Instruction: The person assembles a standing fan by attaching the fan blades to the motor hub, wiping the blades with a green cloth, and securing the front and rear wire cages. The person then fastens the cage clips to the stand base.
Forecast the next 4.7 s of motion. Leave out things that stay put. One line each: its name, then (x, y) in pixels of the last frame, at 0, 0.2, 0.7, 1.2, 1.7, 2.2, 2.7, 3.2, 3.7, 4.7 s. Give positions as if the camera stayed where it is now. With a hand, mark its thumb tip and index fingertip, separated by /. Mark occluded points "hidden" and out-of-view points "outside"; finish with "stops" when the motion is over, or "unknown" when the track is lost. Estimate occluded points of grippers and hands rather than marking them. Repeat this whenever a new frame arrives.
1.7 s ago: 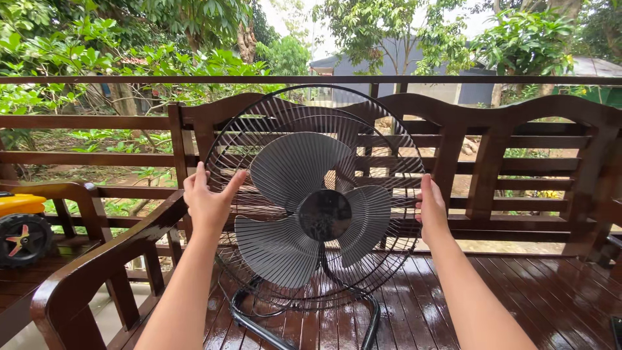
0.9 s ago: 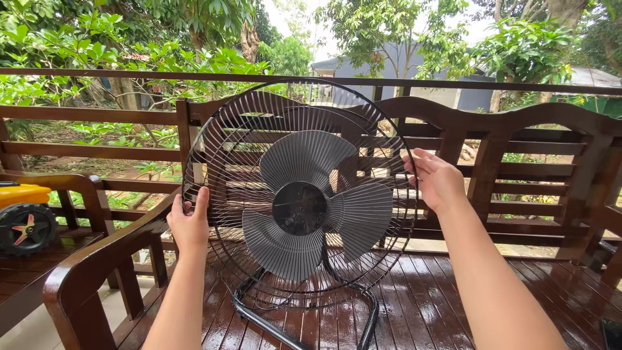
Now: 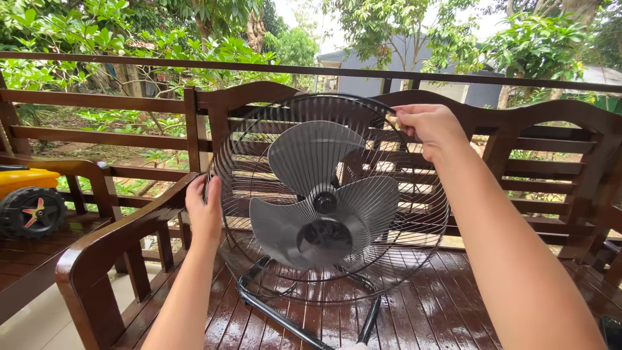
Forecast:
black wire front fan cage: (326, 212) (336, 226) (342, 233) (341, 243) (334, 243) (318, 244) (322, 254) (325, 249) (331, 246) (321, 206)
left hand: (220, 180)/(203, 176) (277, 154)/(241, 133) (304, 137)/(283, 155) (262, 152)/(252, 177) (255, 154)/(244, 181) (300, 152)/(283, 166) (303, 165)/(286, 176) (254, 160)/(248, 173) (228, 160)/(226, 167) (288, 90)/(279, 102)
right hand: (399, 115)/(395, 110) (371, 119)/(366, 116) (354, 135)/(343, 129) (374, 133)/(369, 143) (364, 134)/(358, 144) (344, 146)/(331, 148) (338, 159)/(337, 173) (384, 150)/(377, 157) (397, 154)/(390, 152) (391, 112)/(389, 123)

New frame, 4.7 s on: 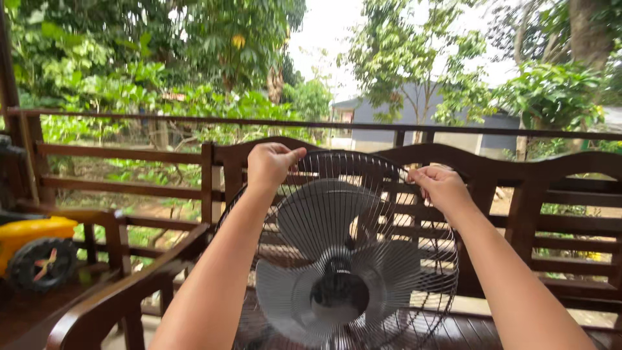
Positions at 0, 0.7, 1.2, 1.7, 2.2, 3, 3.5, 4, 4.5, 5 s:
black wire front fan cage: (338, 272) (341, 258) (342, 260) (340, 259) (341, 261) (344, 263) (339, 263) (338, 263) (339, 262) (343, 259)
left hand: (305, 150)/(295, 162) (309, 149)/(298, 158) (309, 155)/(298, 161) (311, 154)/(303, 157) (308, 157)/(305, 157) (314, 157)/(308, 156) (313, 156)/(311, 157) (322, 160)/(325, 157) (325, 161)/(327, 155) (337, 179)/(310, 152)
right hand: (412, 171)/(409, 181) (399, 164)/(401, 170) (403, 168)/(402, 174) (404, 171)/(402, 173) (404, 170)/(408, 179) (353, 151)/(352, 150) (352, 153)/(353, 154) (354, 155)/(350, 155) (354, 153)/(356, 154) (360, 172)/(363, 154)

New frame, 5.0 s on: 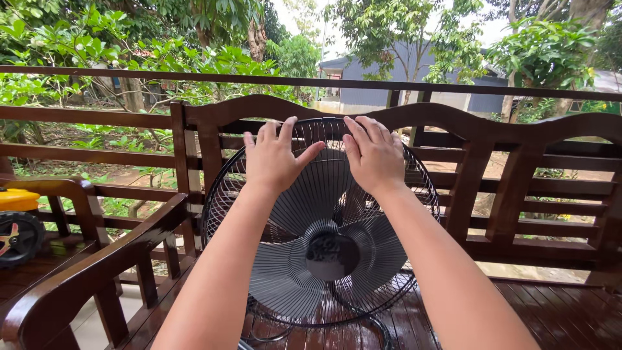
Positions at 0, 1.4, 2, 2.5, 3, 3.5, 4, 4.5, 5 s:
black wire front fan cage: (327, 235) (326, 232) (321, 234) (327, 236) (319, 231) (297, 239) (309, 236) stops
left hand: (320, 148)/(289, 116) (245, 241)/(200, 226) (243, 237)/(197, 220) (247, 242)/(198, 220) (278, 233)/(223, 187) (415, 238)/(433, 172) (438, 225)/(437, 157) (445, 223)/(423, 166) (439, 224)/(427, 170)
right hand: (345, 140)/(349, 118) (412, 219)/(443, 205) (433, 195)/(435, 195) (435, 189)/(432, 198) (434, 188)/(428, 190) (438, 198)/(431, 195) (432, 196)/(424, 197) (436, 197)/(432, 201) (442, 205)/(438, 213)

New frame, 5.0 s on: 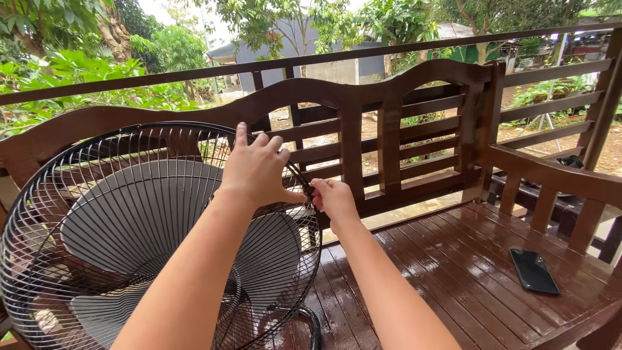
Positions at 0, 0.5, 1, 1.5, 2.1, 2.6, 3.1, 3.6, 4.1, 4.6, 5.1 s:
black wire front fan cage: (165, 267) (179, 267) (159, 277) (149, 273) (126, 276) (137, 275) (120, 290) (102, 293) (99, 293) (103, 292) (121, 284)
left hand: (304, 206)/(282, 152) (248, 188)/(216, 130) outside outside/(6, 299) (1, 302)/(15, 293) (19, 287)/(27, 278) outside outside outside outside outside
right hand: (315, 181)/(314, 191) (313, 172)/(316, 177) (132, 165)/(129, 149) outside outside outside outside outside outside outside outside

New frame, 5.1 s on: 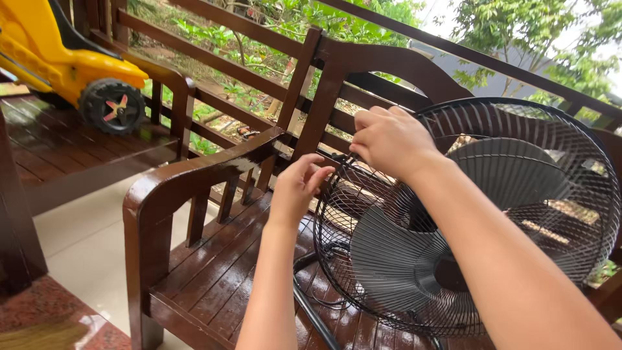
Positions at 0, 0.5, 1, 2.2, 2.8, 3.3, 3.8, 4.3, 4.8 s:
black wire front fan cage: (465, 238) (479, 239) (460, 237) (465, 236) (464, 234) (464, 228) (426, 214) stops
left hand: (332, 171)/(324, 158) (353, 235)/(314, 208) (321, 284)/(318, 269) (339, 294)/(339, 286) (331, 302)/(333, 291) (332, 288)/(327, 275) (366, 323)/(369, 325) outside/(439, 343) outside/(461, 349)
right hand: (351, 150)/(358, 150) (399, 199)/(398, 169) (352, 336)/(348, 322) (342, 292)/(339, 287) (344, 299)/(343, 298) (351, 306)/(348, 300) (463, 342)/(465, 334) (476, 345)/(473, 336) outside/(478, 346)

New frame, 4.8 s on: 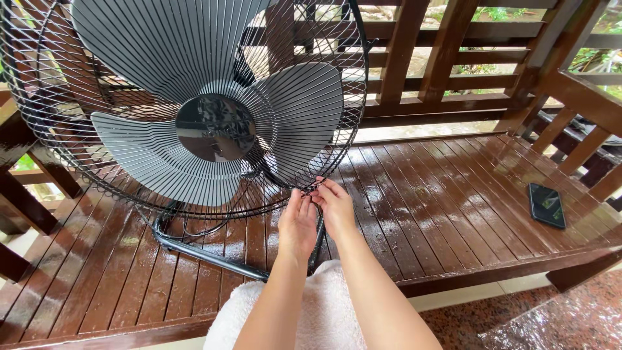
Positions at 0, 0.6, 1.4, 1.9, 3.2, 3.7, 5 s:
black wire front fan cage: (199, 97) (205, 95) (135, 154) (147, 159) (143, 161) (196, 42) (228, 101)
left hand: (293, 194)/(301, 192) (291, 193)/(301, 192) (276, 199)/(275, 211) (236, 207)/(203, 225) (108, 202)/outside outside (63, 35)/outside
right hand: (321, 187)/(318, 180) (323, 187)/(319, 185) (291, 174)/(291, 173) (302, 178)/(297, 179) (289, 18)/(298, 53) outside/(435, 33) (348, 22)/(361, 32)

